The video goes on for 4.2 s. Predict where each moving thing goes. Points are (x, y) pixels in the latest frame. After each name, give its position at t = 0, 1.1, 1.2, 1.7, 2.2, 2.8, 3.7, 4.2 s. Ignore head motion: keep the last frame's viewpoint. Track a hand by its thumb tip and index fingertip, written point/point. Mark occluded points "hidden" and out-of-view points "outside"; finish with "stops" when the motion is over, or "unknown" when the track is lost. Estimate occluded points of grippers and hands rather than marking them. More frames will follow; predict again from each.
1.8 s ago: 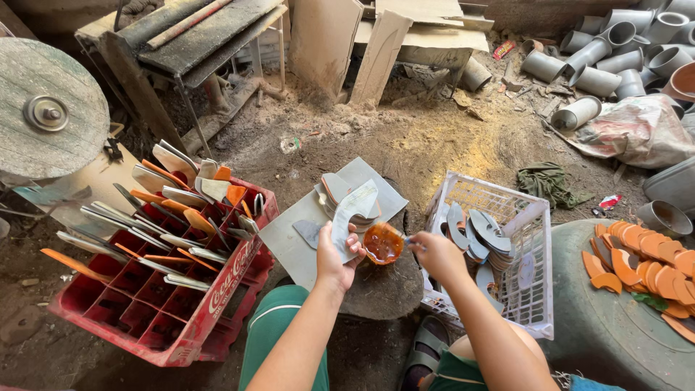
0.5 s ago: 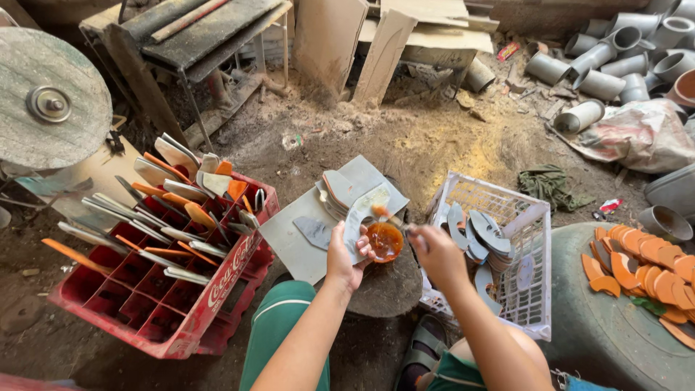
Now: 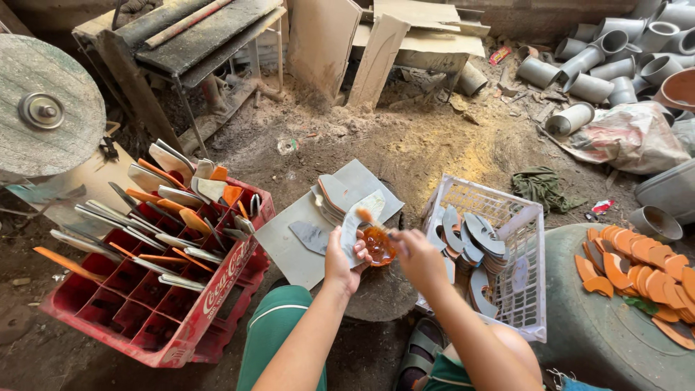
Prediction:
curved gray plastic piece: (354, 218) (353, 218) (351, 217) (349, 214) (346, 213) (340, 215) (360, 221) (358, 219)
glue-coated toothbrush: (388, 230) (411, 218) (405, 229) (391, 235) (411, 216) (402, 239) (398, 226) (388, 239)
left hand: (339, 228)/(359, 234) (336, 229)/(357, 235) (334, 228)/(354, 235) (331, 227)/(350, 232) (329, 227)/(348, 232) (325, 229)/(344, 234) (344, 228)/(364, 238) (341, 227)/(361, 238)
right hand: (399, 240)/(397, 233) (416, 231)/(420, 225) (412, 241)/(414, 234) (399, 245)/(400, 237) (416, 231)/(414, 226) (408, 244)/(412, 243) (402, 243)/(404, 237) (397, 248)/(398, 245)

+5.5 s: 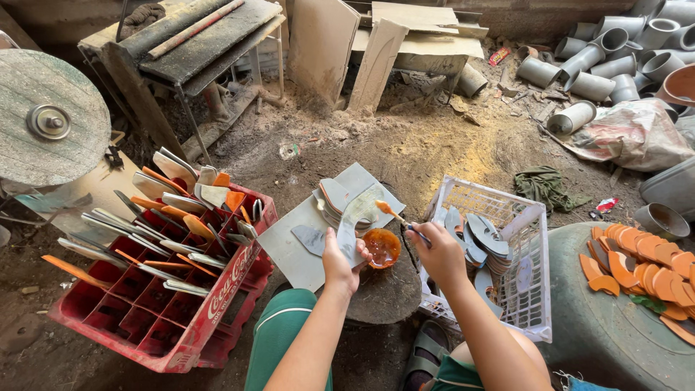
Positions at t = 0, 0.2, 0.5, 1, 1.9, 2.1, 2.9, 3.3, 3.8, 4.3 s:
curved gray plastic piece: (351, 216) (348, 215) (347, 214) (346, 215) (344, 215) (350, 215) (379, 216) (394, 242) (396, 245) (365, 228)
glue-coated toothbrush: (405, 223) (391, 237) (393, 233) (400, 229) (400, 220) (385, 225) (436, 197) (431, 205) (432, 197) (423, 212)
left hand: (328, 231)/(355, 233) (327, 230)/(352, 232) (327, 232)/(350, 233) (327, 233)/(351, 234) (319, 231)/(352, 232) (329, 231)/(359, 229) (369, 242)/(360, 216) (362, 252)/(384, 218) (370, 253)/(384, 232) (350, 245)/(355, 225)
right hand: (407, 233)/(413, 228) (399, 245)/(403, 239) (400, 242)/(404, 235) (406, 240)/(412, 235) (392, 238)/(396, 237) (381, 247)/(380, 259) (419, 221)/(418, 222) (422, 231)/(421, 231) (425, 221)/(421, 223) (420, 223)/(427, 236)

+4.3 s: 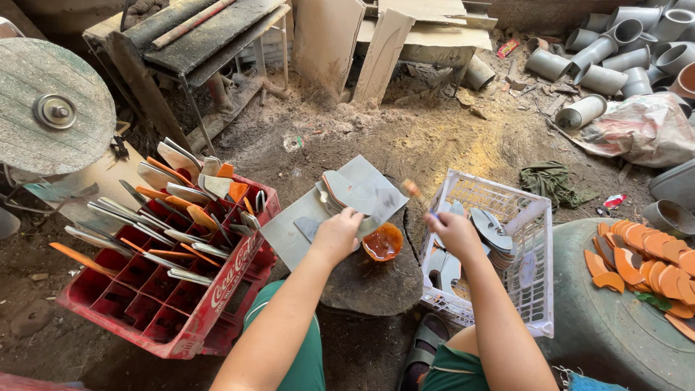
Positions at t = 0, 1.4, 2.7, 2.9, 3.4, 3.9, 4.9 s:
curved gray plastic piece: (369, 223) (375, 217) (372, 219) (373, 222) (375, 231) (381, 232) (377, 228)
glue-coated toothbrush: (428, 207) (389, 246) (389, 243) (406, 227) (405, 231) (413, 221) (412, 225)
right hand: (425, 218)/(431, 232) (395, 251)/(394, 245) (396, 250)/(395, 246) (411, 241)/(411, 237) (412, 241)/(410, 236) (418, 231)/(420, 224) (418, 236)/(418, 231)

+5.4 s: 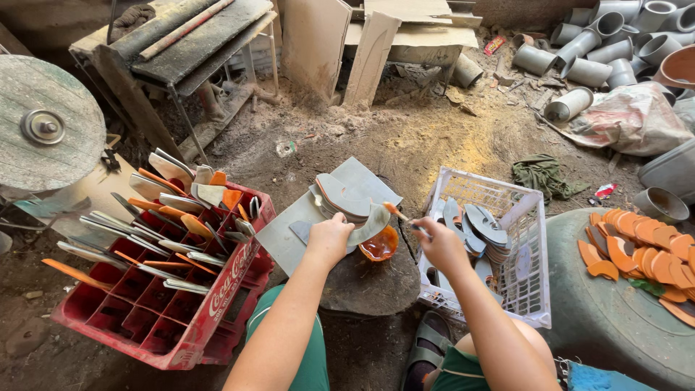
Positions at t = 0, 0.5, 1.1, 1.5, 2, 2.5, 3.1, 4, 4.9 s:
curved gray plastic piece: (369, 228) (361, 212) (352, 225) (348, 242) (361, 245) (365, 244) (371, 210) (372, 209) (358, 195)
glue-coated toothbrush: (409, 222) (391, 247) (412, 218) (411, 229) (413, 238) (391, 244) (396, 215) (403, 208) (396, 249)
left hand: (340, 239)/(351, 231) (364, 234)/(360, 216) (346, 233)/(362, 226) (342, 255)/(358, 244) (355, 255)/(373, 247) (356, 251)/(377, 245) (362, 212)/(382, 208) (366, 215)/(383, 208) (347, 206)/(369, 198)
right hand: (414, 233)/(413, 227) (399, 255)/(397, 250) (421, 229)/(419, 224) (421, 241)/(423, 236) (419, 249)/(422, 239) (401, 253)/(400, 251) (403, 227)/(405, 223) (401, 219)/(404, 220) (397, 255)/(403, 251)

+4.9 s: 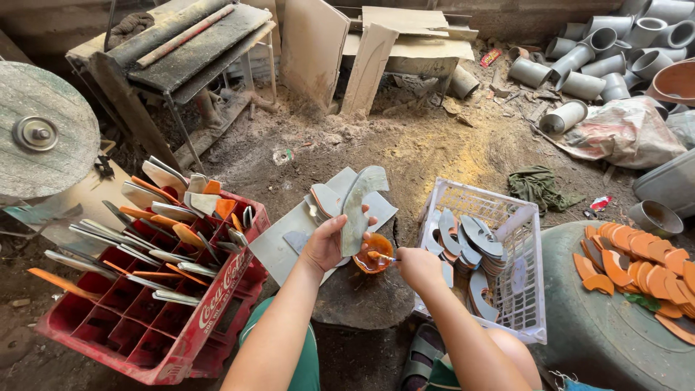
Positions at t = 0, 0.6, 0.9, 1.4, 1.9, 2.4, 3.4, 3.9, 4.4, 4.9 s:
curved gray plastic piece: (353, 205) (359, 207) (367, 211) (367, 210) (366, 213) (370, 218) (362, 213) (366, 223) (367, 223) (356, 212)
glue-coated toothbrush: (392, 258) (411, 213) (395, 217) (410, 214) (399, 221) (412, 209) (416, 215) (416, 221) (402, 218) (415, 215)
left hand: (342, 217)/(365, 208) (352, 217)/(370, 208) (361, 221)/(378, 212) (361, 221)/(377, 212) (358, 218)/(377, 215) (359, 224)/(380, 221) (347, 216)/(372, 215) (353, 228)/(377, 230) (357, 225)/(379, 225) (346, 216)/(366, 216)
right hand: (393, 265)/(399, 261) (412, 229)/(412, 229) (398, 230)/(405, 227) (407, 226)/(415, 225) (403, 229)/(410, 223) (409, 222)/(414, 220) (418, 224)/(422, 218) (420, 227)/(421, 218) (409, 225)/(412, 220) (416, 219)/(417, 219)

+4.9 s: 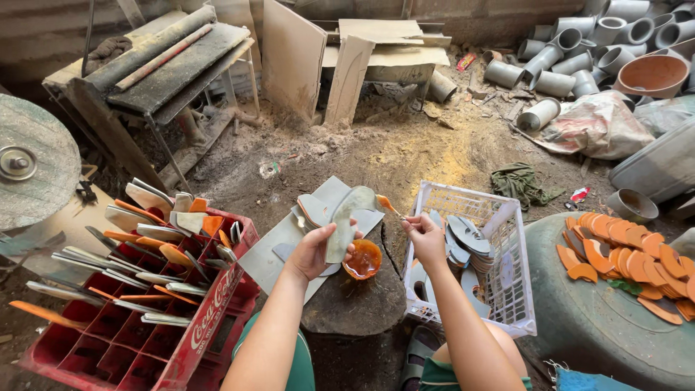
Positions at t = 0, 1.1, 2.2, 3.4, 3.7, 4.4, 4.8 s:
curved gray plastic piece: (342, 218) (346, 219) (183, 249) (77, 322) (64, 316) (71, 311) (81, 317)
glue-coated toothbrush: (402, 217) (407, 209) (365, 245) hidden hidden hidden hidden
left hand: (332, 223)/(353, 222) (333, 225)/(356, 224) (175, 276)/(177, 246) (33, 339)/(41, 331) (20, 346)/(43, 292) (46, 346)/(63, 260) (57, 343)/(78, 281)
right hand: (403, 222)/(405, 221) (406, 217)/(409, 214) (364, 250)/(377, 231) (138, 271)/(139, 265) (121, 276)/(123, 266) (79, 309)/(70, 280) (93, 291)/(89, 270)

